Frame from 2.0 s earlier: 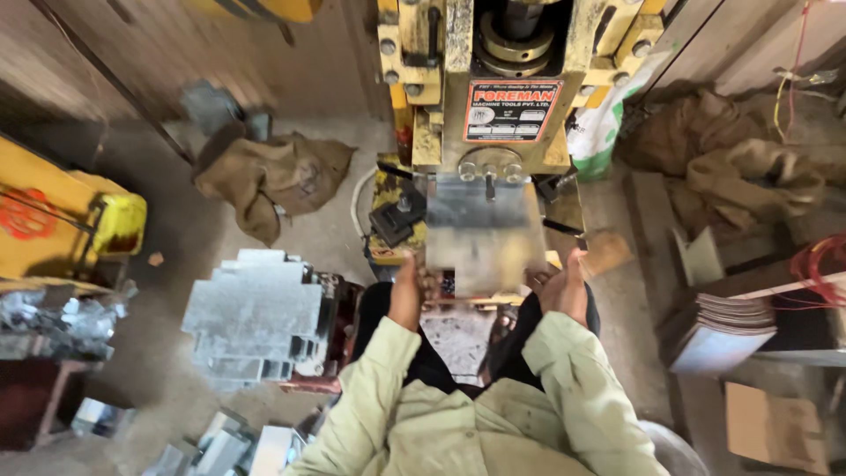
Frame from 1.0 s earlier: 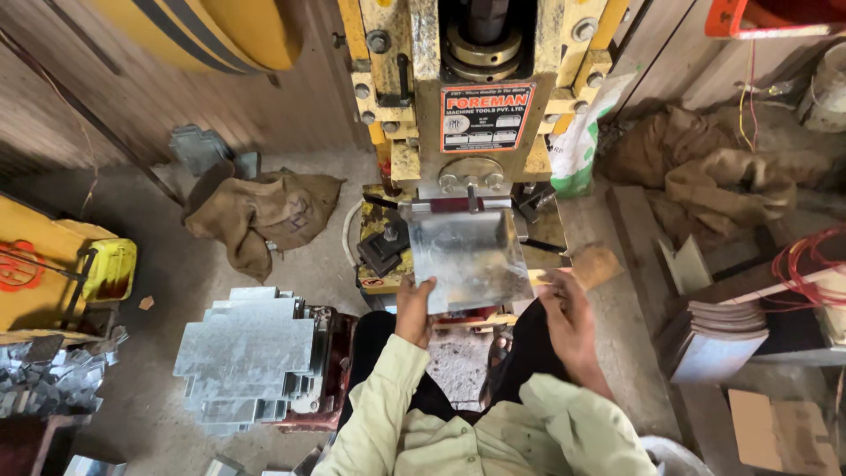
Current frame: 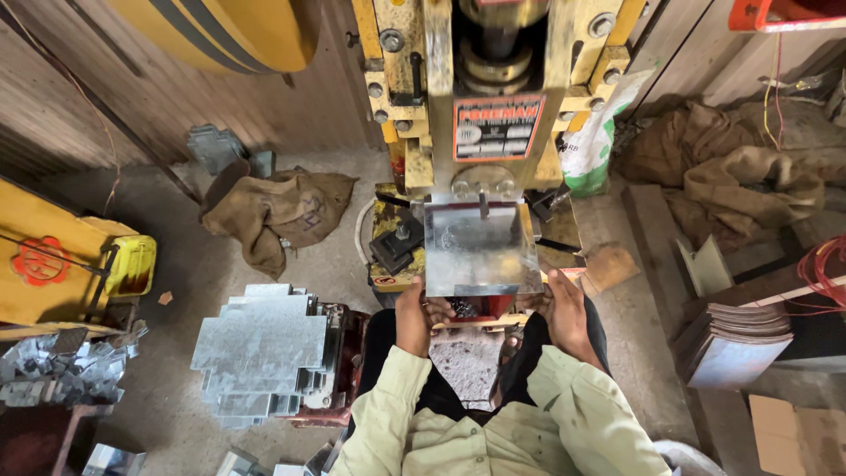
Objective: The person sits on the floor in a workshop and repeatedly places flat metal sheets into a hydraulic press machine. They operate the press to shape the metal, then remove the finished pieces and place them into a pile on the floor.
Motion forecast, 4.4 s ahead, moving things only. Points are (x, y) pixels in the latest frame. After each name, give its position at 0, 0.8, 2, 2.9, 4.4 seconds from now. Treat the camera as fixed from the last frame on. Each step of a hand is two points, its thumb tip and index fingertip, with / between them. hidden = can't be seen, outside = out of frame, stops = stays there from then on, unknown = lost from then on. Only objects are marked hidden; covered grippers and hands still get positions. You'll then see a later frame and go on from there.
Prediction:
notched galvanized metal sheet: (481, 249) (487, 234) (486, 225) (485, 264) (487, 225)
left hand: (413, 276)/(438, 279) (440, 275)/(444, 258) (476, 258)/(476, 261) (397, 270)/(441, 259) (461, 256)/(430, 220)
right hand: (556, 273)/(536, 264) (508, 268)/(507, 267) (528, 280)/(495, 285) (526, 264)/(528, 248) (510, 248)/(533, 217)

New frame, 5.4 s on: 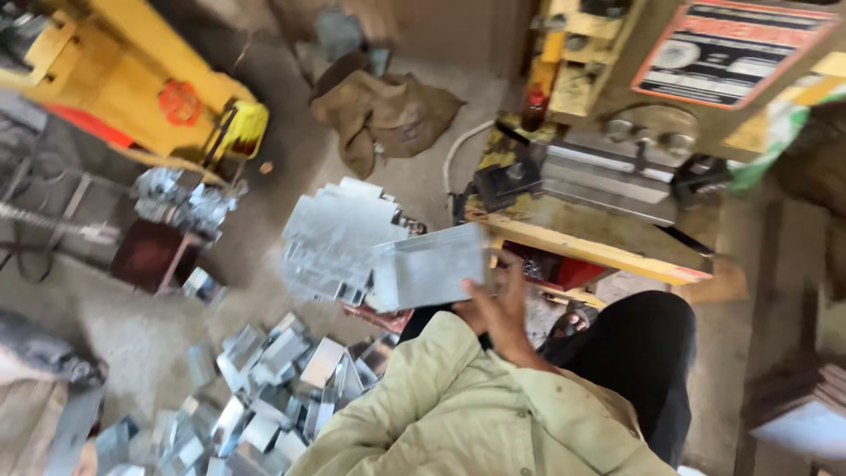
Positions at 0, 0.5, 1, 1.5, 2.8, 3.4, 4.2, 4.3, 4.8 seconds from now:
notched galvanized metal sheet: (338, 235) (338, 235) (334, 236) (313, 263) (599, 229) (597, 225) (602, 228) (591, 233) (599, 220)
left hand: (500, 296)/(507, 288) (412, 228)/(417, 220) (377, 246)/(366, 221) (295, 297)/(272, 293) (525, 245)/(533, 246) (497, 216)/(529, 234) (543, 250)/(552, 225) (541, 246)/(542, 225) (527, 238)/(533, 236)
right hand: (465, 289)/(487, 258) (458, 310)/(448, 305) (525, 289)/(520, 284) (505, 292)/(500, 290) (639, 275)/(656, 250) (703, 256)/(650, 237) (573, 339)/(552, 329) (617, 315)/(605, 308) (647, 284)/(657, 260)

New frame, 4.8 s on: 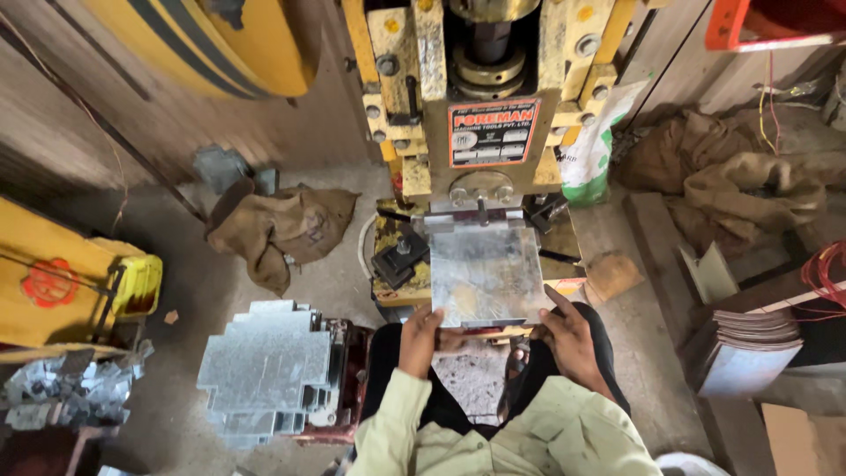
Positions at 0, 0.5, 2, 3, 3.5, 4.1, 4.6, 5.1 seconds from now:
notched galvanized metal sheet: (485, 274) (480, 267) (474, 261) (481, 239) (503, 281) (474, 254) (475, 233) (481, 252)
left hand: (435, 307)/(441, 303) (421, 305)/(440, 299) (437, 299)/(439, 287) (454, 317)/(456, 300) (478, 295)/(483, 307) (451, 289)/(434, 263) (443, 267)/(424, 243) (461, 287)/(431, 252)
right hand: (543, 314)/(545, 291) (548, 293)/(534, 284) (486, 309)/(476, 309) (493, 311)/(489, 313) (559, 296)/(520, 295) (502, 282)/(520, 240) (506, 262)/(523, 237) (504, 272)/(518, 248)

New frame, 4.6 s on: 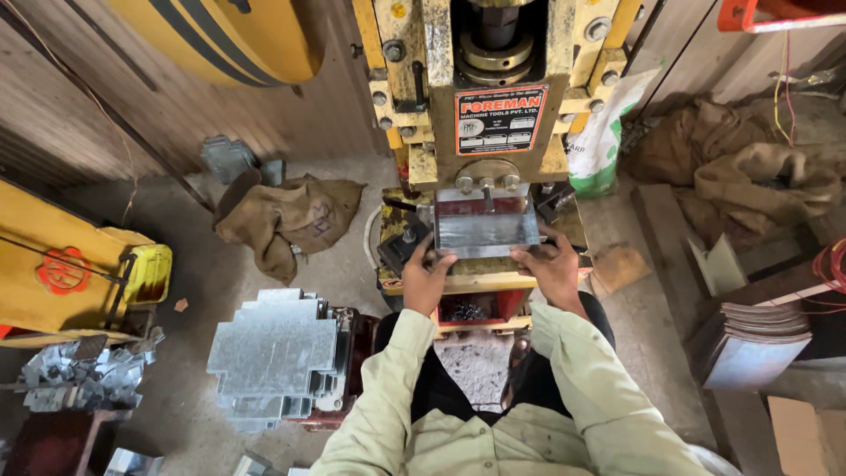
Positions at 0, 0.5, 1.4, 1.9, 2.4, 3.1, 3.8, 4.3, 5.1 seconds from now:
notched galvanized metal sheet: (486, 225) (492, 244) (288, 452) hidden hidden hidden hidden hidden hidden
notched galvanized metal sheet: (272, 345) (272, 345) (272, 345) (246, 357) (268, 353) (326, 301) (488, 282) (487, 273) (498, 261)
left hand: (453, 259)/(435, 235) (472, 279)/(441, 244) (465, 347)/(460, 326) (314, 298)/(297, 283) (276, 385)/(245, 389) (298, 348)/(289, 345) (437, 307)/(439, 311) (429, 293)/(443, 293) (423, 293)/(459, 293)
right hand: (518, 254)/(536, 229) (516, 265)/(530, 241) (363, 386)/(352, 382) (427, 358)/(418, 356) (450, 347)/(442, 347) (495, 345)/(483, 337) (540, 314)/(544, 287) (556, 290)/(545, 281) (549, 268)/(542, 260)

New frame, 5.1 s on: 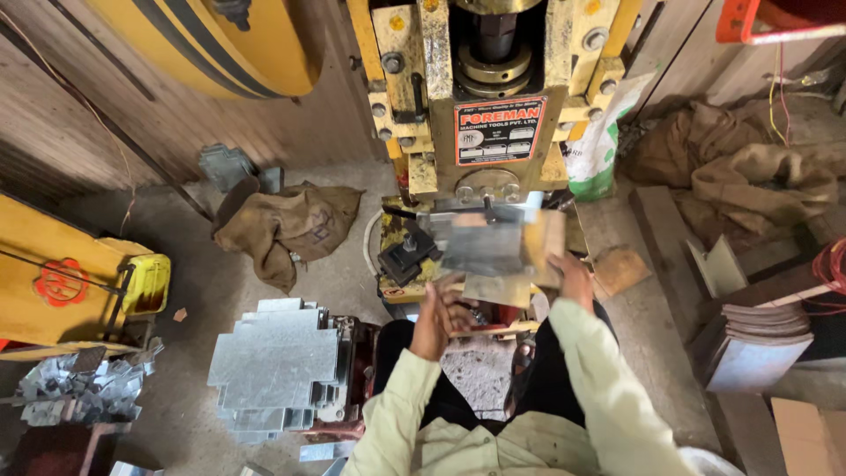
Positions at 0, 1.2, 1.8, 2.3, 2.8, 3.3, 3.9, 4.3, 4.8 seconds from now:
notched galvanized metal sheet: (500, 251) (485, 253) (484, 222) (511, 246) (484, 252) (485, 250) (493, 246) (500, 282) (485, 238)
left hand: (425, 284)/(461, 284) (434, 294)/(443, 283) (411, 276)/(439, 282) (450, 285)/(465, 270) (444, 277)/(443, 260) (469, 336)/(483, 337) (493, 270)/(496, 289) (420, 277)/(452, 276) (446, 274)/(444, 262)
right hand: (550, 258)/(542, 251) (545, 292)/(542, 271) (573, 265)/(551, 268) (545, 280)/(541, 277) (493, 290)/(480, 301) (492, 287)/(480, 296) (557, 282)/(525, 288) (546, 276)/(551, 258) (511, 269)/(533, 237)

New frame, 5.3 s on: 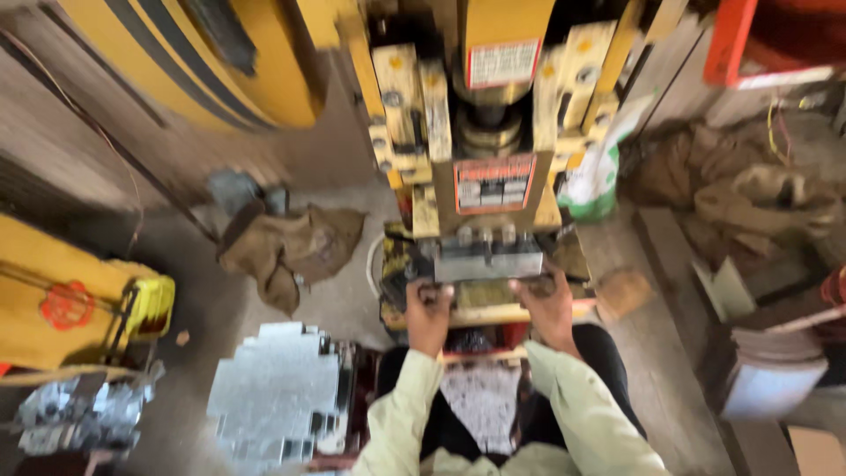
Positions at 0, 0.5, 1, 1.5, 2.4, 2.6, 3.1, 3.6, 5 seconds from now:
notched galvanized metal sheet: (488, 259) (497, 293) (358, 396) hidden hidden hidden hidden hidden hidden
notched galvanized metal sheet: (274, 387) (274, 387) (274, 387) (274, 387) (253, 388) (327, 351) (499, 321) (496, 300) (490, 302)
left hand: (450, 292)/(432, 278) (470, 343)/(438, 310) (459, 386)/(457, 363) (328, 318)/(312, 305) (261, 426)/(245, 427) (302, 384)/(292, 374) (458, 342)/(453, 324) (447, 330)/(445, 313) (464, 327)/(458, 305)
right hand: (513, 287)/(538, 263) (546, 307)/(547, 299) (412, 381)/(410, 365) (424, 399)/(412, 398) (465, 375)/(457, 373) (485, 363)/(474, 356) (550, 354)/(558, 318) (548, 322)/(552, 298) (512, 387)/(498, 398)

